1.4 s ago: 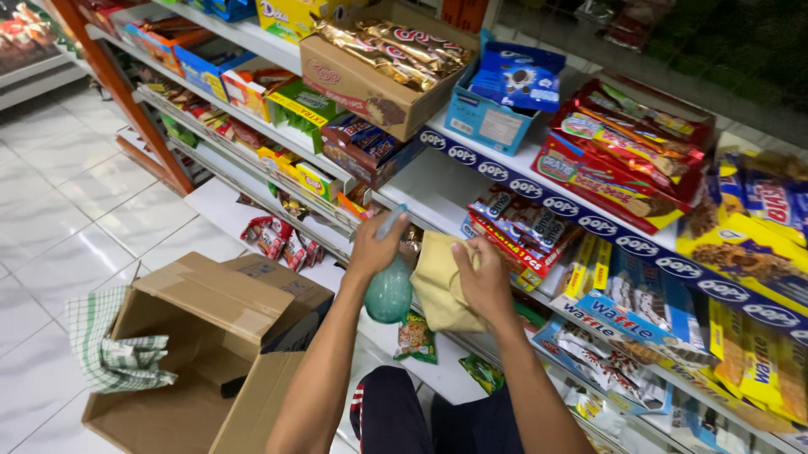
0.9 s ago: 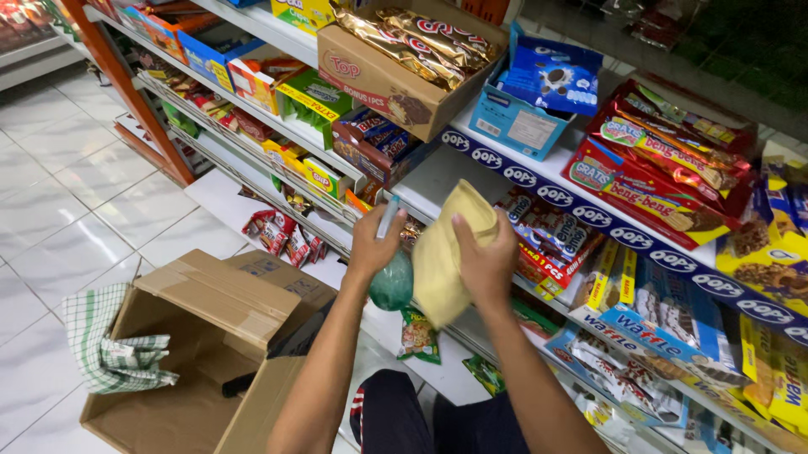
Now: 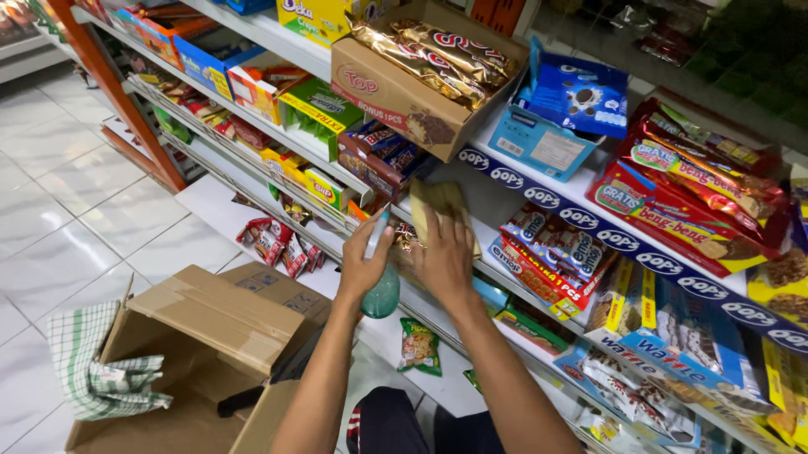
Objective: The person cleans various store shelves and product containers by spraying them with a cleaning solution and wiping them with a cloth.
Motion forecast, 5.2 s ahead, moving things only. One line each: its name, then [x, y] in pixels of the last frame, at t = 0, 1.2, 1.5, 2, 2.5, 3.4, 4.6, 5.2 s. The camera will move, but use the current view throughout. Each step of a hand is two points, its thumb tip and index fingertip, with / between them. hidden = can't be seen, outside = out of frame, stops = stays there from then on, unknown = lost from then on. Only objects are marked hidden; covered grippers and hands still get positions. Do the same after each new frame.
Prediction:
teal spray bottle: [381, 285] [388, 291] [390, 295] [384, 292] [388, 297] [421, 310] [467, 298] [429, 285]
yellow cloth: [442, 212] [435, 207] [455, 205] [442, 228] [448, 242] [454, 246] [506, 314] [466, 291]
red Emoji snack box: [553, 259] [553, 259] [553, 259] [553, 259] [553, 259] [553, 259] [545, 233] [487, 198]
left hand: [390, 229]/[387, 218] [392, 240]/[392, 233] [396, 244]/[398, 238] [384, 239]/[390, 231] [391, 243]/[396, 236] [428, 260]/[427, 253] [483, 248]/[478, 240] [441, 241]/[437, 232]
right hand: [417, 237]/[434, 203] [435, 234]/[429, 214] [437, 229]/[432, 217] [443, 267]/[432, 243] [457, 283]/[449, 261] [454, 285]/[441, 265] [499, 320]/[545, 275] [463, 291]/[493, 246]

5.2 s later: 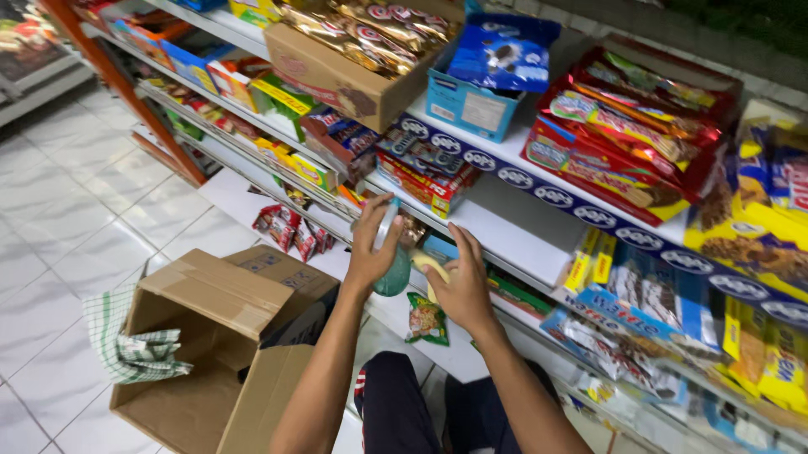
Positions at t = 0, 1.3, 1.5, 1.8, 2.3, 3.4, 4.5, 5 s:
teal spray bottle: [391, 265] [518, 353] [504, 345] [489, 335] [439, 340] [495, 336] [468, 317] [469, 375]
yellow cloth: [429, 269] [569, 350] [551, 342] [537, 347] [480, 339] [548, 353] [503, 305] [537, 347]
blue Waffle snack box: [650, 300] [597, 281] [568, 271] [554, 267] [474, 257] [555, 266] [516, 237] [526, 241]
left hand: [399, 221]/[397, 212] [538, 316]/[535, 299] [508, 308]/[508, 288] [487, 308]/[488, 286] [426, 322]/[427, 295] [492, 318]/[490, 289] [487, 270]/[479, 255] [476, 341]/[476, 332]
right hand: [427, 269]/[454, 222] [567, 346]/[639, 315] [545, 336]/[615, 302] [523, 333]/[591, 302] [467, 333]/[513, 298] [531, 336]/[580, 318] [497, 311]/[534, 279] [543, 355]/[552, 344]

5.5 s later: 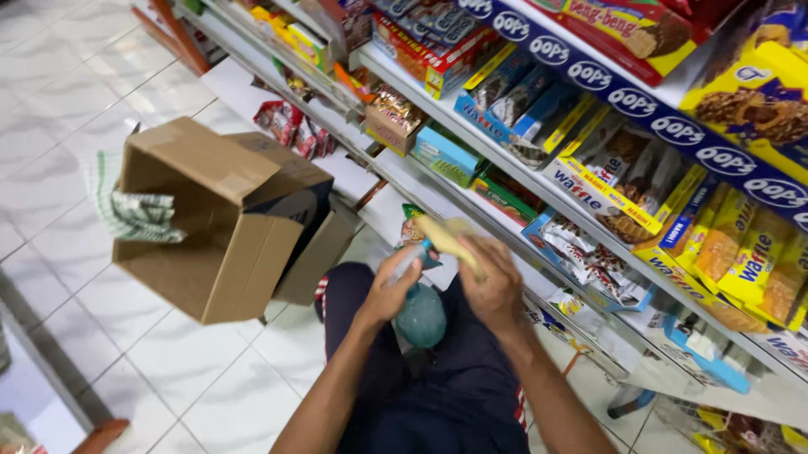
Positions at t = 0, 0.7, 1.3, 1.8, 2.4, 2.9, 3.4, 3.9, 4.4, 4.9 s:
teal spray bottle: [420, 309] [398, 226] [447, 275] [367, 210] [351, 251] [358, 370] [294, 400] [166, 400] [49, 352] [119, 281]
yellow cloth: [449, 245] [407, 126] [483, 180] [378, 108] [380, 145] [368, 288] [325, 334] [201, 318] [191, 263] [175, 220]
left hand: [421, 261]/[434, 254] [390, 181]/[392, 157] [467, 238]/[476, 229] [379, 166]/[374, 147] [347, 207]/[351, 194] [343, 316]/[360, 306] [267, 353]/[297, 338] [126, 348]/[181, 340] [0, 296]/[71, 285] [122, 217]/[174, 219]
right hand: [462, 259]/[466, 230] [406, 168]/[400, 139] [486, 225]/[477, 192] [389, 146]/[377, 122] [387, 173]/[387, 154] [378, 290]/[372, 277] [334, 323]/[332, 316] [233, 310]/[240, 309] [194, 262]/[205, 262] [177, 218]/[196, 214]

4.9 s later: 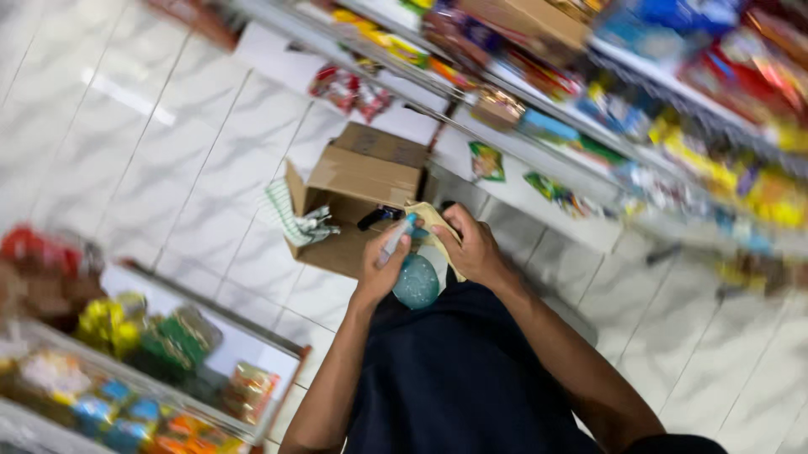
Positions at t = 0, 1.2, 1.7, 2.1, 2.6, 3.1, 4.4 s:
teal spray bottle: [415, 275] [542, 340] [521, 320] [482, 354] [393, 437] outside outside
yellow cloth: [436, 230] [587, 296] [555, 263] [502, 269] [349, 357] outside outside
gray plastic stool: [568, 322] [577, 285] [536, 241] [508, 262] [508, 262] hidden hidden
left hand: [409, 237]/[419, 227] [568, 296]/[563, 307] [536, 278]/[537, 276] [485, 299]/[490, 294] [345, 410]/[343, 375] outside outside
right hand: [439, 229]/[446, 223] [588, 327]/[638, 331] [559, 287]/[596, 290] [505, 305]/[504, 283] [363, 357]/[355, 350] outside outside

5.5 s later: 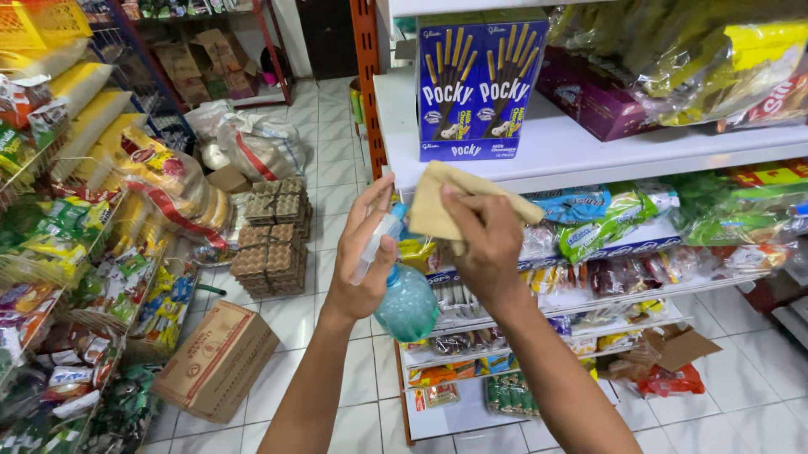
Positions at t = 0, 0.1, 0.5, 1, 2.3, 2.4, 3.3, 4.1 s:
teal spray bottle: [404, 294] [399, 293] [391, 300] [390, 301] [341, 265] [337, 239] [377, 188] [375, 208]
yellow cloth: [457, 202] [447, 206] [508, 188] [566, 183] [448, 218] [468, 213] [484, 199] [513, 215]
dark blue Pocky display box: [477, 91] [477, 91] [477, 91] [477, 91] [477, 91] [477, 91] [498, 114] [568, 133]
left hand: [391, 236]/[399, 200] [389, 235]/[401, 201] [395, 245]/[414, 240] [411, 256]/[414, 244] [362, 220]/[392, 214] [361, 188]/[391, 190] [419, 113]/[431, 109] [422, 152]/[435, 167]
right hand: [457, 219]/[446, 186] [444, 232]/[436, 199] [507, 201]/[508, 170] [570, 202]/[564, 160] [459, 236]/[438, 194] [473, 227]/[462, 194] [467, 186]/[537, 153] [513, 196]/[553, 191]

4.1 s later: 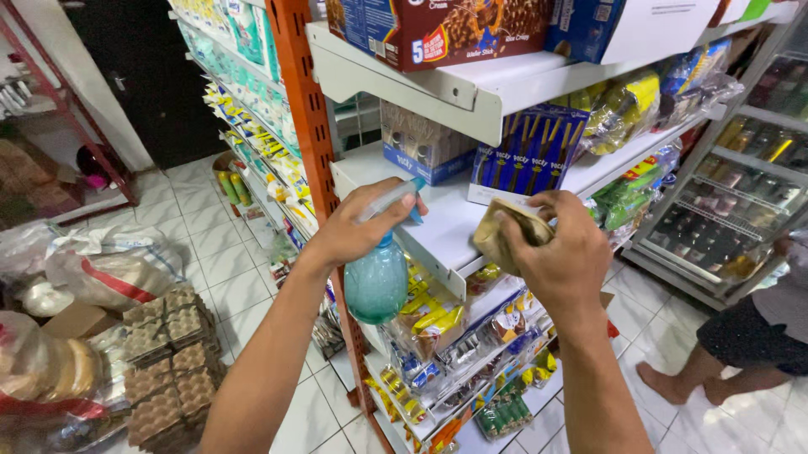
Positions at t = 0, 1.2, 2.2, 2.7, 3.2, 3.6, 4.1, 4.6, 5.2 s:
teal spray bottle: [376, 271] [312, 253] [312, 232] [313, 233] [313, 227] [314, 227] [312, 229] [329, 254] [325, 260]
yellow cloth: [508, 235] [473, 181] [426, 206] [379, 171] [395, 166] [440, 201] [404, 180] [398, 187] [414, 210]
left hand: [415, 201]/[420, 214] [374, 187]/[375, 213] [348, 202]/[347, 192] [336, 199]/[341, 184] [331, 193]/[337, 182] [337, 193]/[343, 187] [335, 192]/[343, 184] [348, 222]/[352, 211] [355, 224]/[357, 213]
right hand: [503, 217]/[534, 203] [478, 188]/[487, 169] [423, 236]/[418, 185] [380, 201]/[361, 161] [368, 203]/[356, 174] [411, 252]/[393, 218] [378, 229]/[367, 196] [382, 210]/[367, 182] [396, 231]/[390, 184]

